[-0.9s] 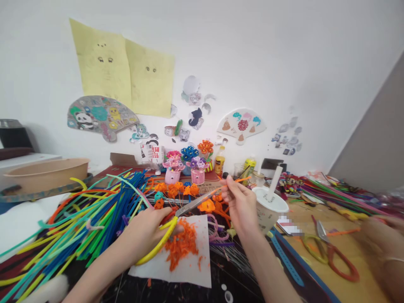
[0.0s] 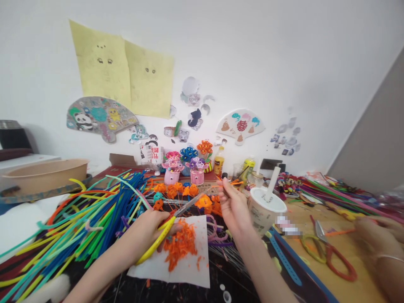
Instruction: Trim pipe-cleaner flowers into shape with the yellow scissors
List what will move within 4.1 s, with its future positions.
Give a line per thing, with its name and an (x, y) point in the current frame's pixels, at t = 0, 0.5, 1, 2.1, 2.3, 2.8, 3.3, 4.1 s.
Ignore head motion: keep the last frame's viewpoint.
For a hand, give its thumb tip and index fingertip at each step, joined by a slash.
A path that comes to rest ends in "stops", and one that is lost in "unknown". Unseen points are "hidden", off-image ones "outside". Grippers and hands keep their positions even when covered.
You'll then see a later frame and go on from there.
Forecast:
yellow and red handled scissors: (175, 215) (169, 198) (174, 209) (175, 211) stops
orange pipe-cleaner flower: (203, 202) (194, 200) (193, 206) (196, 207) stops
left hand: (180, 224)/(166, 239) (174, 206)/(165, 211) (176, 216)/(167, 221) (178, 217)/(165, 227) (180, 220)/(167, 228) (181, 220)/(169, 228) (179, 220)/(170, 224) (179, 219)/(170, 225)
right hand: (223, 179)/(221, 183) (215, 183)/(212, 187) (211, 186)/(208, 189) (218, 185)/(214, 186) stops

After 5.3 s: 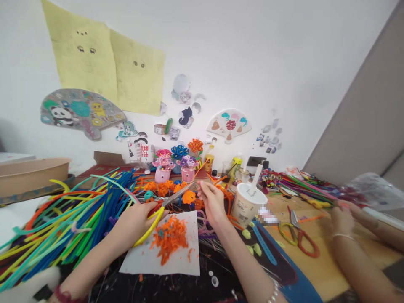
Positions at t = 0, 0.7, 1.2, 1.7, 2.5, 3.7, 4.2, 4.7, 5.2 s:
yellow and red handled scissors: (163, 205) (165, 212) (163, 209) (155, 199) (163, 207) (164, 210) (158, 203) (154, 199) (155, 203)
orange pipe-cleaner flower: (189, 197) (193, 206) (187, 200) (184, 194) (186, 201) (186, 202) (186, 200) (188, 203) (188, 207)
left hand: (164, 210)/(157, 218) (164, 216)/(159, 218) (164, 214)/(156, 217) (158, 205)/(150, 210) (165, 215)/(159, 212) (167, 216)/(155, 228) (160, 211)/(154, 212) (148, 204)/(145, 192) (149, 206)/(147, 200)
right hand: (201, 183)/(199, 185) (199, 182)/(196, 184) (202, 182)/(202, 186) (202, 183)/(203, 186) (208, 182)/(209, 190) stops

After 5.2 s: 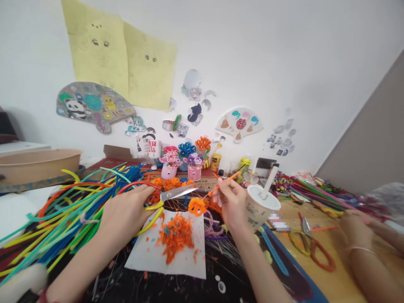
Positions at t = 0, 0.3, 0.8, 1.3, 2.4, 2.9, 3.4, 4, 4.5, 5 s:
yellow and red handled scissors: (162, 199) (162, 200) (170, 199) (180, 207) (179, 209) (179, 209) (181, 210) (181, 207) (163, 194) (159, 187)
orange pipe-cleaner flower: (197, 206) (198, 205) (195, 202) (208, 202) (210, 202) (209, 202) (210, 202) (209, 204) (215, 195) (188, 198)
left hand: (157, 202)/(155, 195) (157, 207)/(155, 191) (168, 205)/(160, 204) (171, 217)/(168, 208) (170, 218)/(170, 215) (172, 216)/(170, 218) (180, 218)/(170, 223) (175, 217)/(167, 216) (159, 207)/(155, 194) (168, 196)/(164, 202)
right hand: (219, 180)/(221, 192) (220, 179)/(223, 192) (217, 180)/(219, 194) (224, 177)/(226, 187) (227, 174)/(229, 188) (227, 174)/(228, 188) (228, 174)/(229, 187) (226, 178)/(228, 187) (235, 179)/(237, 190) (177, 190)/(185, 202)

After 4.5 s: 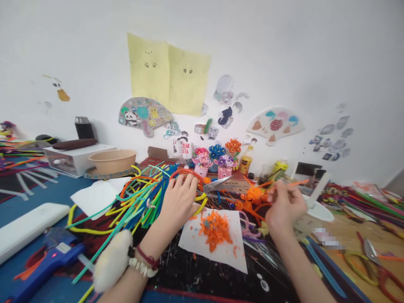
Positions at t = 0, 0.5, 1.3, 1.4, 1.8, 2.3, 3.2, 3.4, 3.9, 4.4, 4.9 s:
yellow and red handled scissors: (205, 189) (203, 182) (182, 173) (186, 169) (199, 190) (199, 192) (198, 195) stops
orange pipe-cleaner flower: (254, 194) (230, 193) (226, 207) (230, 204) (241, 202) (246, 203) stops
left hand: (202, 199)/(198, 188) (213, 190)/(207, 195) (201, 178)/(192, 181) (201, 180)/(190, 177) (198, 196)/(192, 187) (196, 196)/(194, 188) (199, 201)/(191, 194) (200, 202)/(191, 194) (199, 203)/(191, 195) (203, 205)/(193, 198) (203, 204)/(192, 198)
right hand: (277, 181)/(279, 192) (222, 186)/(228, 197) (221, 199)/(217, 200) (224, 194)/(221, 197) (232, 191)/(231, 196) (237, 193)/(237, 200) stops

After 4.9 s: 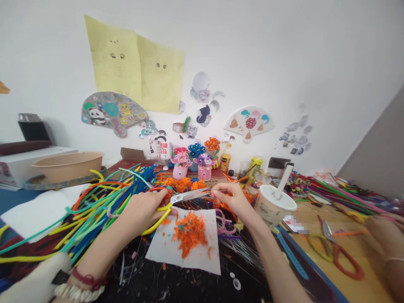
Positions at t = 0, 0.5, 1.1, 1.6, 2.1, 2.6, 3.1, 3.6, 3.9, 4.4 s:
left hand: (175, 209)/(165, 203) (174, 207)/(164, 205) (171, 206)/(163, 206) (172, 205)/(164, 204) (172, 205)/(165, 208) (169, 206)/(166, 208) (170, 207)/(166, 209) (168, 207)/(168, 207) (167, 207)/(167, 208) (165, 209)/(165, 208)

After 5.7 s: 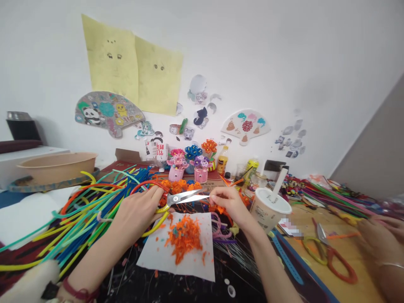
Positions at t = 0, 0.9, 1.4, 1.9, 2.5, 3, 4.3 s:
yellow and red handled scissors: (170, 201) (169, 204) (170, 204) (165, 199) (175, 207) (180, 209) (184, 214)
orange pipe-cleaner flower: (217, 207) (220, 208) (221, 208) (221, 170) (237, 184) stops
left hand: (162, 206)/(160, 201) (161, 211)/(158, 208) (157, 210)/(159, 209) (172, 205)/(159, 217) (180, 213)/(176, 219) (184, 216)/(175, 220) (188, 222)/(178, 228)
right hand: (211, 198)/(212, 206) (213, 199)/(216, 208) (213, 199)/(217, 208) (215, 188)/(218, 169) (222, 179)/(221, 185) (225, 179)/(224, 185) (225, 180)/(225, 184)

